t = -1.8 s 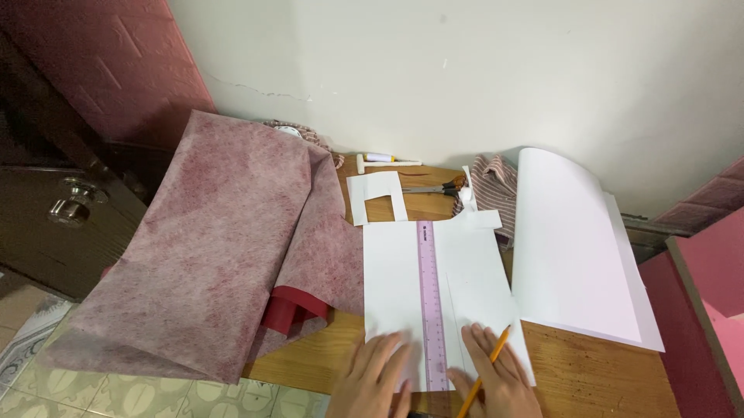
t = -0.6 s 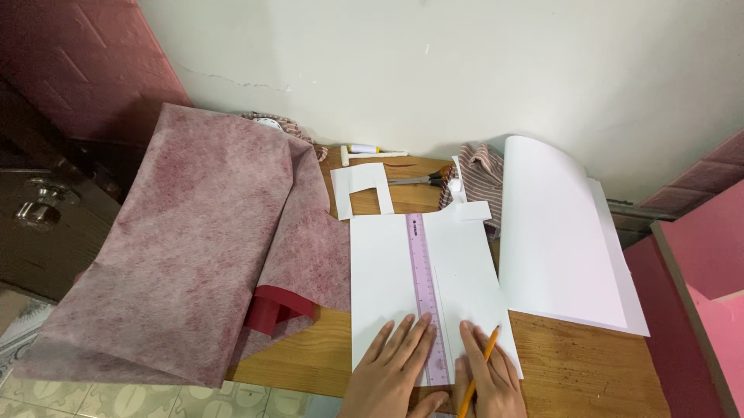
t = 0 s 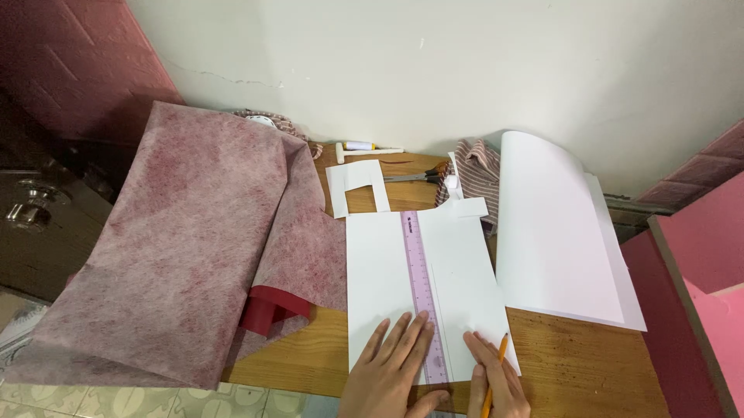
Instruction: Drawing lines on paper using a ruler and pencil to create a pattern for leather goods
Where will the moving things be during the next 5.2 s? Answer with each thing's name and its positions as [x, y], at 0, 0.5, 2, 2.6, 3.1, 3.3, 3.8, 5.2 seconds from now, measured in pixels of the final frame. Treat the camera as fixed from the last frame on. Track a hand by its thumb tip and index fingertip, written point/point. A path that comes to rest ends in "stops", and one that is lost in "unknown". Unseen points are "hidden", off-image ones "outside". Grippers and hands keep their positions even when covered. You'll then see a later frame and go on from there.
orange pencil: [493, 381] [493, 381] [512, 391] [494, 257] [481, 264] [479, 264] [476, 265] [471, 264]
right hand: [482, 363]/[467, 338] [483, 363]/[467, 338] [499, 362]/[487, 326] [453, 228]/[457, 262] [446, 237]/[453, 270] [444, 237]/[453, 270] [442, 238]/[451, 269] [438, 239]/[454, 269]

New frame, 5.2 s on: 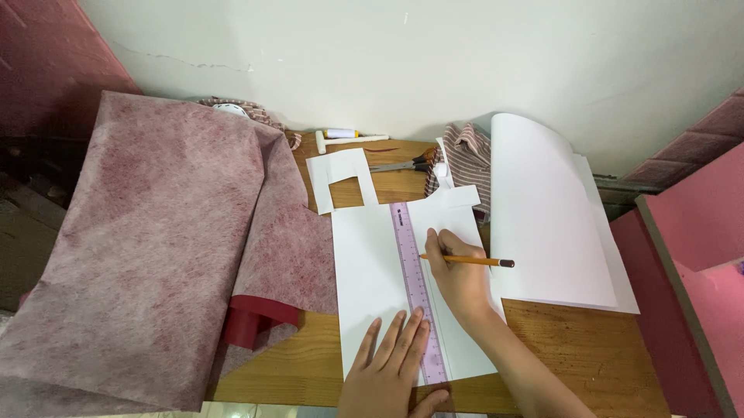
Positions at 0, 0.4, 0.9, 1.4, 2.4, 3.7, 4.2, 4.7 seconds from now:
translucent purple ruler: [417, 296] [417, 298] [417, 302] [418, 301] [418, 300] [394, 322] [375, 362] [626, 275]
orange pencil: [467, 259] [474, 276] [499, 339] [513, 373] [484, 314] [522, 301] [443, 409] [487, 392]
white pattern sheet with ragged cut corner: [417, 288] [417, 288] [417, 288] [417, 288] [417, 288] [417, 288] [417, 288] [411, 320]
left hand: [449, 390]/[426, 322] [450, 392]/[427, 324] [450, 394]/[429, 327] [447, 395]/[428, 326] [450, 393]/[428, 326] outside/[419, 351] [382, 410]/[376, 372] outside/[367, 416]
right hand: [431, 234]/[449, 265] [437, 254]/[457, 285] [450, 312]/[475, 346] [458, 344]/[483, 379] [444, 310]/[462, 340] [502, 278]/[494, 300] [427, 411]/[410, 394] [633, 393]/[629, 355]

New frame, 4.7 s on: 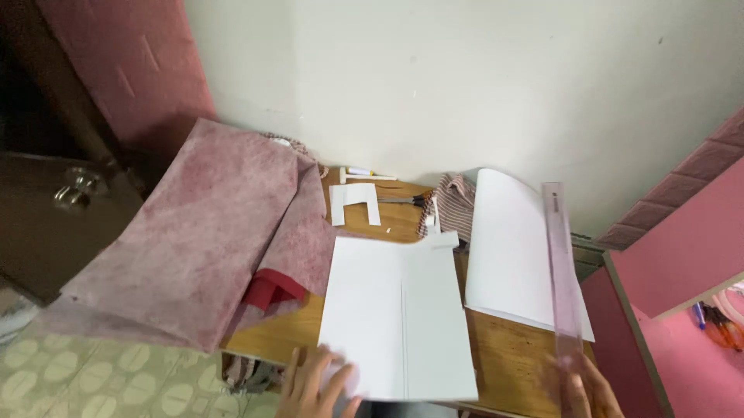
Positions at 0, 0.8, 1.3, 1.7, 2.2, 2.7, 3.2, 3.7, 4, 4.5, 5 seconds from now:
translucent purple ruler: [565, 284] [459, 247] [486, 238] [373, 278] [390, 290] [390, 289] [396, 299] stops
orange pencil: [450, 372] [517, 340] [552, 325] [451, 305] [463, 315] [462, 313] [465, 326] [470, 335] stops
left hand: [358, 394]/[350, 369] [402, 353]/[392, 340] [386, 341]/[391, 314] [381, 326]/[380, 330] [387, 333]/[374, 295] [388, 333]/[373, 283] [383, 329]/[366, 285] [369, 334]/[356, 294] [359, 335]/[346, 294] stops
right hand: [569, 382]/[569, 352] [486, 304]/[482, 287] [522, 290]/[515, 271] [436, 305]/[415, 284] [447, 315]/[425, 292] [440, 308]/[430, 294] [448, 323]/[435, 312] [452, 330]/[438, 317] stops

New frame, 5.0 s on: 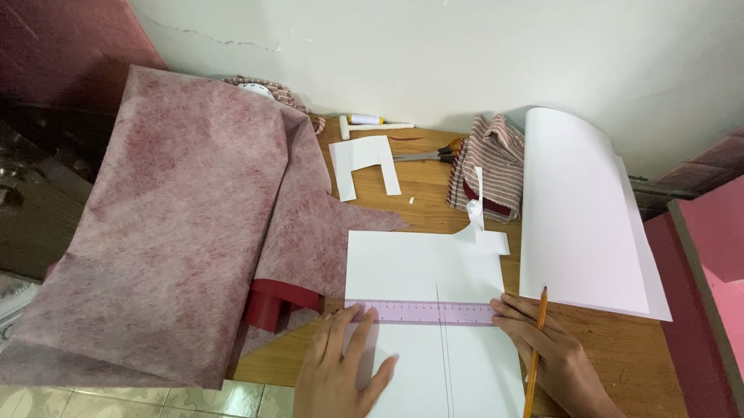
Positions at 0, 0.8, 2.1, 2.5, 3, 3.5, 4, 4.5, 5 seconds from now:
orange pencil: [535, 353] [537, 352] [535, 352] [535, 353] [535, 352] [536, 352] [534, 352] [570, 365] [404, 260]
right hand: [508, 336]/[494, 325] [508, 339]/[495, 325] [507, 338]/[496, 326] [507, 339]/[496, 327] [507, 338]/[497, 328] [506, 339]/[497, 326] [506, 339]/[495, 324] [554, 324]/[497, 292] [356, 257]/[385, 282]

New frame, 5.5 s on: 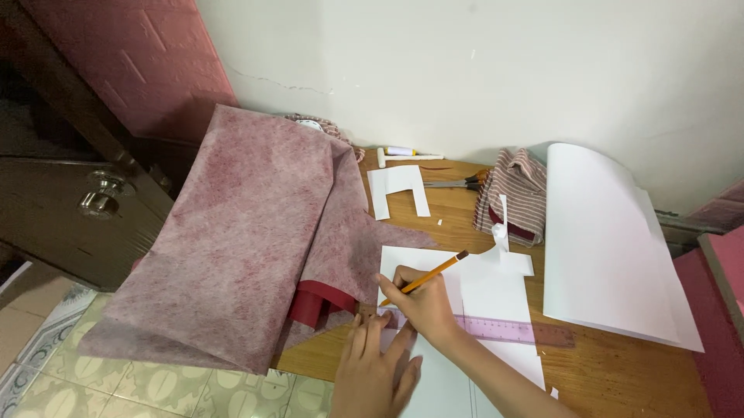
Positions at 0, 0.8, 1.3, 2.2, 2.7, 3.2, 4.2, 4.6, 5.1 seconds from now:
translucent purple ruler: [467, 326] [471, 327] [467, 324] [463, 333] [464, 354] [450, 327] [457, 327] [459, 315] [459, 313]
orange pencil: [423, 279] [434, 286] [492, 291] [539, 312] [539, 372] [514, 347] [501, 344] [505, 333] [504, 338]
left hand: [418, 359]/[411, 321] [419, 360]/[414, 323] [419, 360]/[415, 318] [423, 361]/[414, 329] [375, 398]/[379, 369] [422, 410]/[429, 381] [467, 372]/[456, 309] [472, 357]/[458, 292] [470, 356]/[460, 293]
right hand: [379, 275]/[406, 299] [397, 283]/[423, 300] [445, 287]/[474, 308] [508, 301]/[499, 292] [508, 370]/[507, 334] [506, 346]/[485, 318] [489, 340]/[488, 307] [493, 326]/[497, 286] [498, 321]/[493, 292]

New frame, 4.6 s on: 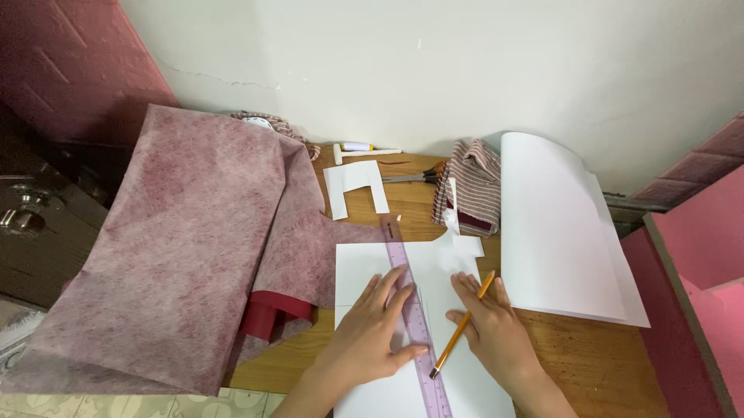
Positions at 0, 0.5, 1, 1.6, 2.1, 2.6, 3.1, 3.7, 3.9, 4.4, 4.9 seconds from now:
translucent purple ruler: [414, 311] [413, 310] [413, 307] [414, 307] [414, 307] [412, 309] [411, 307] [410, 306] [410, 307] [410, 308] [396, 336]
orange pencil: [463, 324] [460, 330] [460, 330] [460, 329] [461, 330] [509, 321] [482, 288] [470, 298] [461, 302] [469, 287] [474, 332]
left hand: [428, 353]/[412, 288] [425, 352]/[414, 289] [423, 349]/[416, 284] [423, 350]/[414, 284] [424, 350]/[415, 284] [424, 351]/[414, 285] [423, 350]/[413, 286] [423, 349]/[413, 286] [423, 351]/[414, 285] [422, 351]/[412, 287] [419, 382]/[395, 321]
right hand: [451, 318]/[453, 278] [455, 313]/[448, 285] [454, 313]/[448, 284] [455, 311]/[447, 285] [455, 311]/[447, 285] [498, 302]/[476, 272] [438, 263]/[444, 287] [437, 269]/[447, 299] [429, 271]/[446, 298] [433, 262]/[442, 289] [460, 331]/[440, 287]

